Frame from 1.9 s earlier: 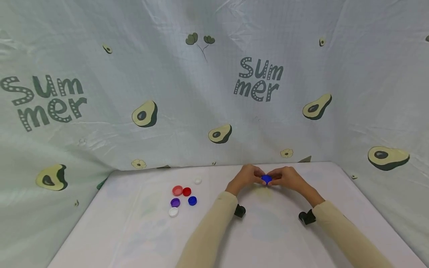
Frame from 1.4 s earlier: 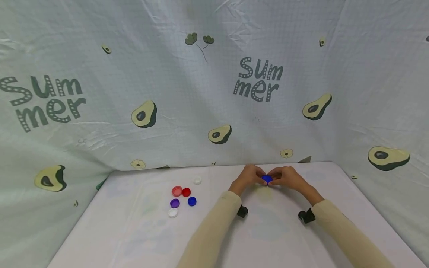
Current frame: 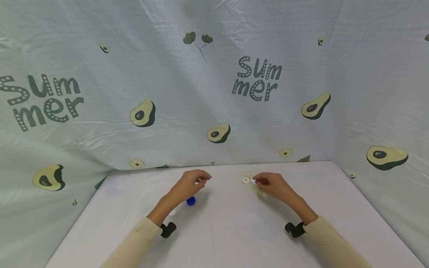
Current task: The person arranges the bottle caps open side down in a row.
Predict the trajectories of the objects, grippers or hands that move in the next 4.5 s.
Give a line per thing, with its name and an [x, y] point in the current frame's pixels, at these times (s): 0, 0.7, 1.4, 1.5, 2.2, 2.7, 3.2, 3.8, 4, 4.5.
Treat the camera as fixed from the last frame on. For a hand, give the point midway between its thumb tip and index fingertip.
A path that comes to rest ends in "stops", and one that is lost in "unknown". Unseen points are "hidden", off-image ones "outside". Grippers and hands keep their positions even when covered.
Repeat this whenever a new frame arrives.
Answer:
small blue bottle cap: [191, 201] [191, 201] [191, 201] [191, 200] [192, 200] [194, 198] [195, 196] [198, 196] [199, 195] [211, 195]
left hand: [207, 181] [182, 193] [185, 200] [186, 200] [188, 201] [190, 199] [192, 196] [195, 195] [196, 195] [207, 194]
right hand: [253, 182] [213, 194] [192, 201] [192, 201] [190, 201] [192, 200] [194, 197] [196, 197] [197, 196] [209, 196]

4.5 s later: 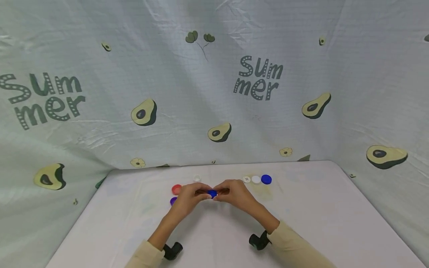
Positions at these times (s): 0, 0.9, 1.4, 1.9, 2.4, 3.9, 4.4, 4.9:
small blue bottle cap: [212, 194] [231, 194] [235, 183] [240, 181] [242, 184] [263, 184] [270, 181] [272, 179]
left hand: [209, 193] [228, 194] [229, 188] [236, 182] [239, 185] [261, 185] [268, 183] [270, 179]
right hand: [210, 195] [230, 196] [232, 191] [239, 183] [242, 187] [264, 186] [271, 185] [273, 180]

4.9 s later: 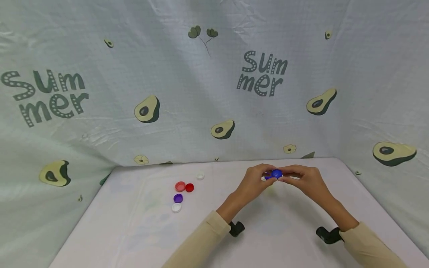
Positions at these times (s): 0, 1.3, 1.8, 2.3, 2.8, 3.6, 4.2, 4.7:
left hand: [274, 175] [280, 170] [276, 169] [278, 170] [277, 174] [263, 173] [209, 186] [172, 196]
right hand: [278, 176] [282, 170] [279, 169] [280, 170] [279, 173] [280, 170] [240, 191] [208, 198]

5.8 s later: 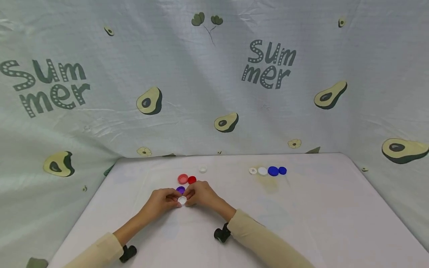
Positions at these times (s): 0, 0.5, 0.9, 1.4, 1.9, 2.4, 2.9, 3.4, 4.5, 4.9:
white bottle cap with green print: [182, 200] [183, 201] [183, 202] [191, 197] [197, 192] [204, 190] [209, 184] [215, 182] [237, 176] [241, 176]
left hand: [179, 201] [180, 202] [180, 203] [187, 198] [193, 193] [199, 191] [205, 186] [212, 183] [234, 177] [239, 177]
right hand: [182, 201] [183, 201] [183, 203] [191, 198] [197, 193] [204, 192] [207, 185] [215, 182] [237, 175] [240, 173]

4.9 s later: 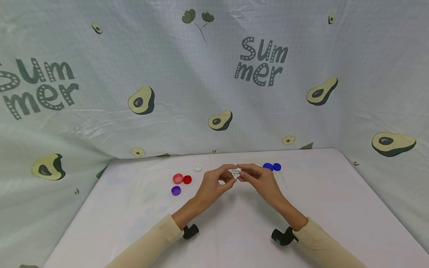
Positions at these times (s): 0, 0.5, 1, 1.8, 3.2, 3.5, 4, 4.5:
white bottle cap with green print: [236, 173] [235, 171] [242, 171] [248, 168] [250, 176] stops
left hand: [234, 175] [234, 173] [240, 172] [246, 169] [247, 176] [247, 180] stops
right hand: [235, 171] [236, 172] [241, 172] [247, 169] [249, 177] [249, 180] stops

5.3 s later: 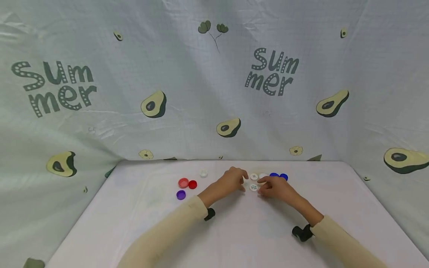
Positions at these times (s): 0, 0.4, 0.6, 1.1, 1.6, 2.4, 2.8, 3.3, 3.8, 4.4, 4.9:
purple bottle cap: [181, 195] [181, 195] [181, 195] [181, 195] [181, 195] [182, 195] [182, 193] [187, 191] [195, 188] [206, 181] [214, 177]
left hand: [243, 185] [203, 191] [185, 192] [171, 194] [173, 194] [178, 195] [179, 194] [183, 191] [191, 189] [202, 182] [209, 175]
right hand: [255, 188] [235, 194] [223, 198] [199, 200] [188, 197] [183, 197] [182, 195] [187, 193] [194, 190] [205, 181] [215, 182]

